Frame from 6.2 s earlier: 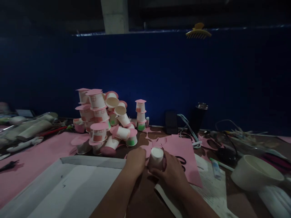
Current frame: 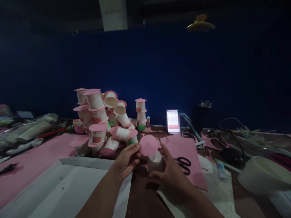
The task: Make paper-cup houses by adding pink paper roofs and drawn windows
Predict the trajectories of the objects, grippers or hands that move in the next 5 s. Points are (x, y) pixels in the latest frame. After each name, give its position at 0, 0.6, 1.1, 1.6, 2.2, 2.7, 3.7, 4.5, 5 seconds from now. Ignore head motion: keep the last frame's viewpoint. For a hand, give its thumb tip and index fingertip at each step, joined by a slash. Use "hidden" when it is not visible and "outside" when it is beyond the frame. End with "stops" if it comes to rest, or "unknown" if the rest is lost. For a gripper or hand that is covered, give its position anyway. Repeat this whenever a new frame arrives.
white paper cup: (155, 162) (154, 170) stops
pink paper cone roof: (149, 145) (154, 151) (156, 154) (156, 155) stops
left hand: (141, 145)/(140, 146) (146, 148)/(144, 151) (148, 151)/(146, 154) (150, 153)/(147, 156) (149, 152)/(145, 157) (150, 153)/(146, 157) (150, 153)/(147, 157) stops
right hand: (152, 175)/(160, 141) (166, 148)/(168, 156) (164, 149)/(170, 159) (164, 150)/(170, 160) (163, 150)/(170, 161) (163, 151)/(170, 161) (161, 151)/(167, 162) stops

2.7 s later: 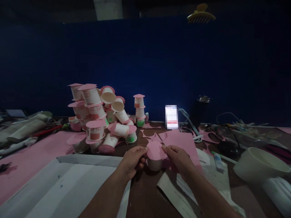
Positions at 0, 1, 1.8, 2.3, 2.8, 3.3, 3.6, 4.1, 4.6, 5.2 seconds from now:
left hand: (150, 148)/(146, 152) (150, 148)/(146, 152) (152, 147)/(147, 152) (152, 147)/(147, 153) (152, 148)/(147, 152) (152, 148)/(147, 152) (151, 148)/(147, 152) (151, 147)/(147, 151) (151, 146)/(148, 152) (149, 149)/(154, 144)
right hand: (162, 145)/(169, 155) (161, 146)/(167, 156) (161, 146)/(166, 156) (161, 146)/(166, 156) (160, 146)/(167, 156) (160, 146)/(168, 157) (161, 146)/(167, 157) (154, 154)/(154, 140) stops

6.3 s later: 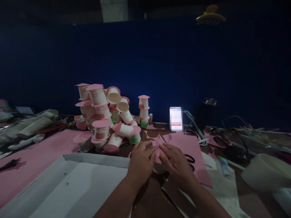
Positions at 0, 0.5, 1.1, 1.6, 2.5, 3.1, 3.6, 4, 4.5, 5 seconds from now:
left hand: (154, 151)/(159, 145) (157, 153)/(159, 145) (158, 156)/(159, 146) stops
right hand: (161, 154)/(159, 145) (161, 155)/(159, 146) (166, 151)/(162, 142) (166, 151)/(162, 144) (161, 157)/(159, 145) (159, 156)/(159, 144) (160, 156)/(159, 146) (160, 155)/(159, 146) (165, 153)/(160, 145) (165, 154)/(160, 144)

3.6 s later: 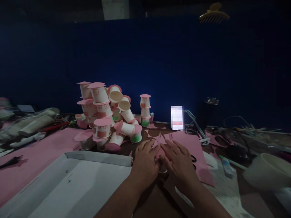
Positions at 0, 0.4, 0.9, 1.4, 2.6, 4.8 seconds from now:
white paper cup: (163, 168) (163, 168) (163, 168) (163, 168) (163, 167) (157, 155)
pink paper cone roof: (161, 152) (160, 152) (161, 152) (161, 152) (163, 154) (157, 145)
left hand: (161, 157)/(161, 144) (161, 156)/(161, 144) (163, 156)/(162, 145) (162, 156)/(162, 144) (157, 151)/(155, 137) (152, 152)/(151, 139)
right hand: (162, 155)/(161, 145) (163, 154)/(161, 145) (167, 152)/(162, 144) (167, 153)/(162, 143) (175, 148)/(174, 134) (185, 145)/(183, 136)

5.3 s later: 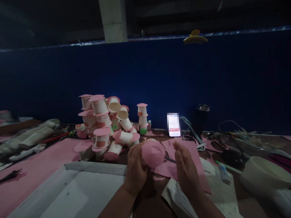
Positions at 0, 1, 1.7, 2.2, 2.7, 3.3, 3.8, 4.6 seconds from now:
white paper cup: (150, 154) (156, 166) (158, 164) (157, 161) (161, 167) (158, 168) stops
pink paper cone roof: (153, 153) (165, 165) (167, 164) (165, 165) (162, 162) (157, 156) (157, 155) (159, 155)
left hand: (145, 157)/(147, 143) (156, 169)/(160, 153) (161, 174)/(158, 150) (160, 158)/(159, 151) (157, 156)/(158, 151) (152, 152)/(155, 154) (152, 151)/(157, 153) (155, 155)/(155, 156)
right hand: (177, 152)/(176, 143) (166, 154)/(167, 147) (168, 155)/(167, 148) (165, 155)/(167, 148) (171, 151)/(163, 151) (167, 153)/(164, 151) unknown

